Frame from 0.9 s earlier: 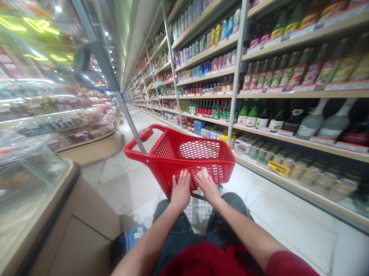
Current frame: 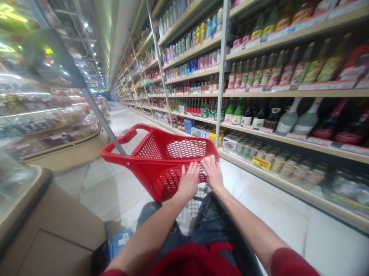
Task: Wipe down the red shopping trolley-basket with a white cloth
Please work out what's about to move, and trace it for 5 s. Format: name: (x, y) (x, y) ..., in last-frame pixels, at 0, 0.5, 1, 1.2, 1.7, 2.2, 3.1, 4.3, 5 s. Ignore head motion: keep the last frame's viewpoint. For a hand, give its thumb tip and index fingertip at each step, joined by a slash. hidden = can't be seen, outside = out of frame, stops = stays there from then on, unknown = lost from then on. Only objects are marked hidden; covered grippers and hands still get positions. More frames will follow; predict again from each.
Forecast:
small white cloth: (206, 162) (207, 158) (189, 166) (184, 165) (170, 164) (165, 167) (156, 172) (151, 161) (177, 163)
left hand: (195, 180)/(199, 166) (193, 178)/(197, 164) (179, 181)/(181, 167) (176, 177)/(177, 163) (164, 177)/(164, 163) (156, 181)/(156, 166) (137, 192)/(136, 175) (131, 173)/(132, 157) (151, 171)/(152, 159)
right hand: (208, 171)/(201, 162) (210, 169)/(202, 158) (194, 174)/(185, 166) (187, 171)/(179, 164) (174, 170)/(165, 162) (167, 174)/(158, 167) (155, 183)/(148, 180) (157, 164)/(149, 156) (178, 164)/(174, 156)

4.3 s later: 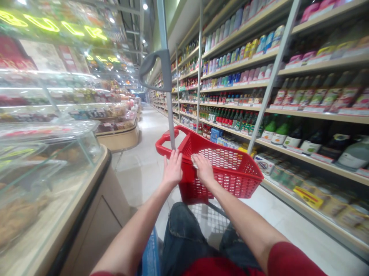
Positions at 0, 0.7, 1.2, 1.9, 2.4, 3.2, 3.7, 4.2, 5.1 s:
small white cloth: (194, 162) (218, 170) (228, 171) (227, 171) (227, 171) (233, 169) (225, 168) (188, 162) (200, 157)
left hand: (178, 168)/(181, 154) (195, 171)/(195, 160) (208, 174)/(207, 165) (214, 178)/(213, 166) (212, 179)/(212, 166) (202, 175)/(201, 162) (188, 168)/(185, 154) (179, 166)/(177, 152) (198, 170)/(197, 156)
right hand: (199, 166)/(193, 157) (219, 172)/(216, 163) (229, 175)/(227, 165) (232, 178)/(225, 165) (235, 180)/(227, 166) (235, 176)/(232, 165) (228, 174)/(224, 162) (193, 168)/(187, 155) (204, 165)/(198, 154)

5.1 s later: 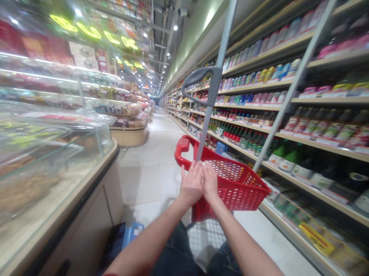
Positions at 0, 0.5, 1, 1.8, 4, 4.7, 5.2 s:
small white cloth: (202, 166) (219, 177) (215, 178) (217, 181) (239, 184) (231, 179) (219, 172)
left hand: (198, 179)/(200, 166) (207, 183)/(207, 169) (197, 177)/(198, 167) (204, 179)/(204, 169) (209, 179)/(210, 170) (211, 178)/(212, 170) (208, 176)/(212, 170)
right hand: (205, 176)/(201, 164) (220, 180)/(218, 172) (215, 182)/(214, 172) (219, 186)/(216, 175) (238, 188)/(236, 178) (230, 182)/(229, 173) (219, 177)/(219, 168)

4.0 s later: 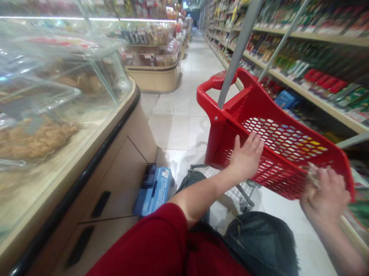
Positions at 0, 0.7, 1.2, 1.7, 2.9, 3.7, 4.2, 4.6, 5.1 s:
small white cloth: (313, 175) (300, 165) (279, 149) (267, 138) hidden hidden hidden (263, 127) (280, 143)
left hand: (255, 155)/(263, 142) (260, 156)/(268, 143) (257, 153)/(267, 143) (282, 153)/(290, 145) unknown
right hand: (306, 181)/(313, 165) (295, 169)/(301, 154) (275, 156)/(282, 142) (281, 156)/(303, 142) (289, 175)/(308, 161) (334, 201)/(321, 191) (328, 181)/(328, 173) (315, 185)/(330, 172) (315, 187)/(326, 173)

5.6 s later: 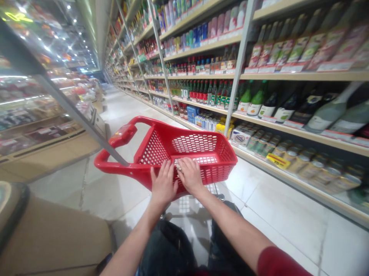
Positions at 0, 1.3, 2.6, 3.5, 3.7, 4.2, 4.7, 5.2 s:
small white cloth: (178, 166) (183, 161) (142, 181) (166, 171) (176, 174) (195, 169) (220, 160) (232, 155)
left hand: (175, 179)/(174, 163) (179, 168)/(183, 159) (137, 194)/(146, 184) (164, 185)/(172, 177) (174, 184)/(181, 177) (194, 179)/(200, 173) (215, 170)/(223, 164) (230, 164)/(236, 160)
right hand: (179, 170)/(177, 159) (219, 171)/(218, 158) (220, 172)/(219, 159) (222, 173)/(221, 162) (223, 174)/(221, 162) (224, 184)/(220, 171) (238, 190)/(235, 177) (240, 194)/(236, 183)

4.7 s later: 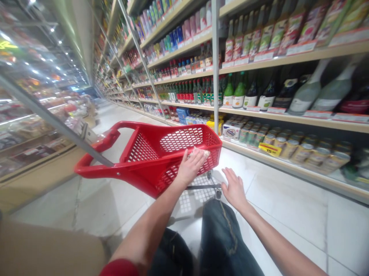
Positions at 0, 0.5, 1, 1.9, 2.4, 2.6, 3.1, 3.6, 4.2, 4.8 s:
small white cloth: (202, 154) (215, 147) (158, 149) outside (72, 166) outside (55, 146) (93, 174) (130, 201) (131, 193)
left hand: (199, 165)/(206, 157) (213, 157)/(219, 151) (156, 163)/(164, 152) outside (66, 178)/(82, 165) (15, 158)/(33, 137) (56, 174)/(72, 158) (91, 194)/(105, 180) (126, 220)/(138, 209) (128, 214)/(140, 200)
right hand: (225, 182)/(221, 170) (229, 187)/(225, 175) (207, 188)/(201, 176) (147, 183)/(142, 164) (158, 191)/(151, 171) (161, 191)/(153, 172) (164, 193)/(156, 174) (166, 196)/(157, 176) stops

